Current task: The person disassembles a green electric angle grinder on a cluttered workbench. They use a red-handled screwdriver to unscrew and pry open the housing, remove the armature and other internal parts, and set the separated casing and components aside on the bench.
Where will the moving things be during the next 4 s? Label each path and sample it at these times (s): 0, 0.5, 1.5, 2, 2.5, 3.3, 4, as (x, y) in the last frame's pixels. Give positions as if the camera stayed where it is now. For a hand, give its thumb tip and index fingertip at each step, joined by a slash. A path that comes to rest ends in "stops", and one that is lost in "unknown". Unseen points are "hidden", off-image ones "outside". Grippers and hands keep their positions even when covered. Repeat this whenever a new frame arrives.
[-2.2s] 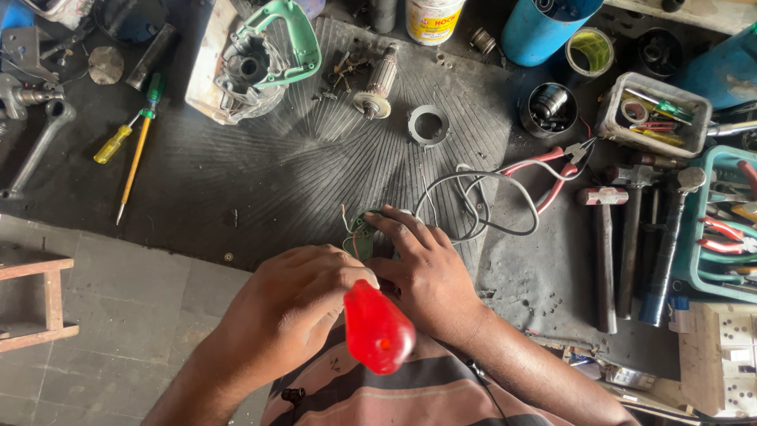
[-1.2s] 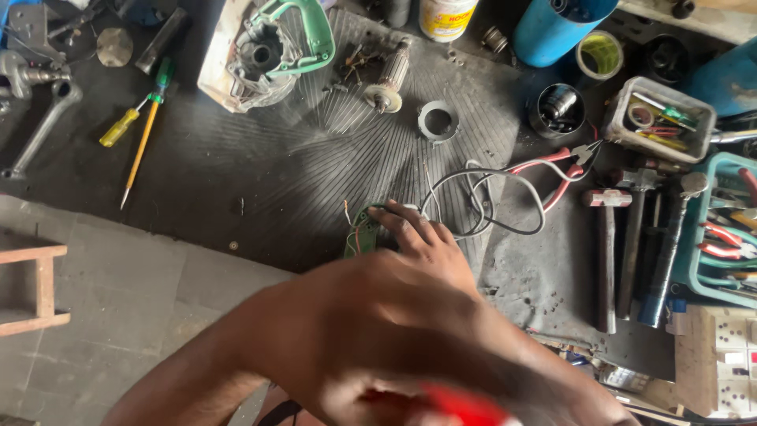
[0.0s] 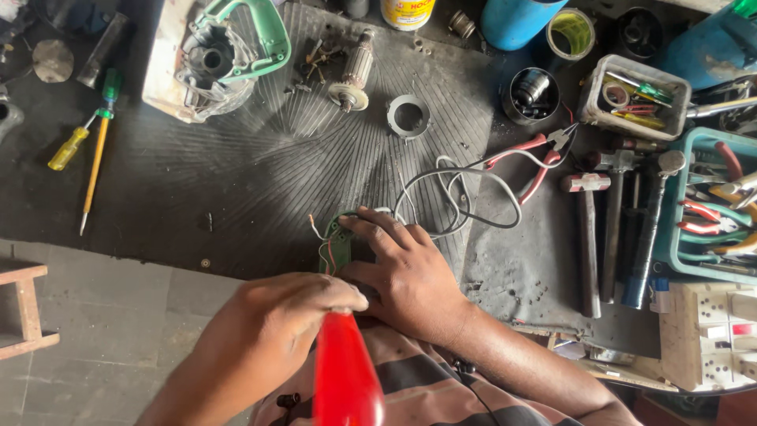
red-handled screwdriver: (343, 349) (341, 272) (331, 216) (284, 164) (306, 159) (359, 173) (346, 188)
green grinder motor housing with stator: (339, 246) (350, 272) (336, 276) (359, 264) (370, 266) (387, 268) (382, 268)
coiled black power cord: (457, 196) (457, 196) (457, 196) (457, 196) (457, 196) (455, 196) (543, 186)
grey plastic baffle ring: (408, 116) (408, 116) (408, 116) (408, 116) (408, 116) (408, 116) (469, 39)
left hand: (333, 313)/(352, 297) (331, 279)/(338, 255) (303, 235)/(299, 227) (292, 213)/(294, 215) (310, 195)/(317, 199) (363, 214)/(370, 213) (330, 221)/(356, 222)
right hand: (354, 299)/(348, 269) (344, 309)/(344, 252) (340, 317)/(335, 288) (360, 322)/(373, 257) (393, 251)/(399, 224) (386, 230)/(373, 210) (529, 170)/(528, 156)

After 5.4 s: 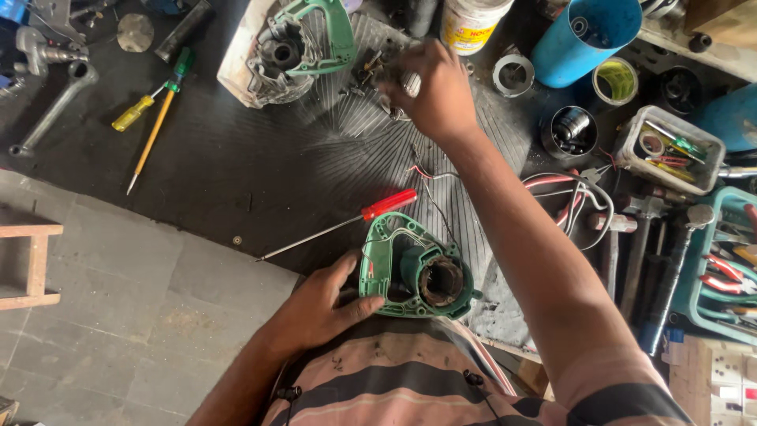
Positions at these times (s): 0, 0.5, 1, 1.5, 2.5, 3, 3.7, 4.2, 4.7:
green grinder motor housing with stator: (414, 270) (419, 253) (448, 263) (435, 281) (440, 271) (429, 290) (438, 276) (437, 272) (435, 269)
left hand: (383, 303)/(373, 247) (373, 259)/(369, 240) (380, 329)/(387, 247) (398, 315)/(414, 245) (427, 329)/(436, 310) (410, 347)/(431, 343) (295, 290)/(292, 290) (314, 244)/(315, 241) (352, 227)/(352, 218)
right hand: (374, 85)/(386, 53) (394, 205)/(395, 209) (521, 243)/(506, 238) (541, 312)/(530, 304) (490, 321)/(494, 299) (458, 273)/(456, 274) (456, 283)/(462, 254) (456, 273)/(462, 252) (461, 257)/(457, 243)

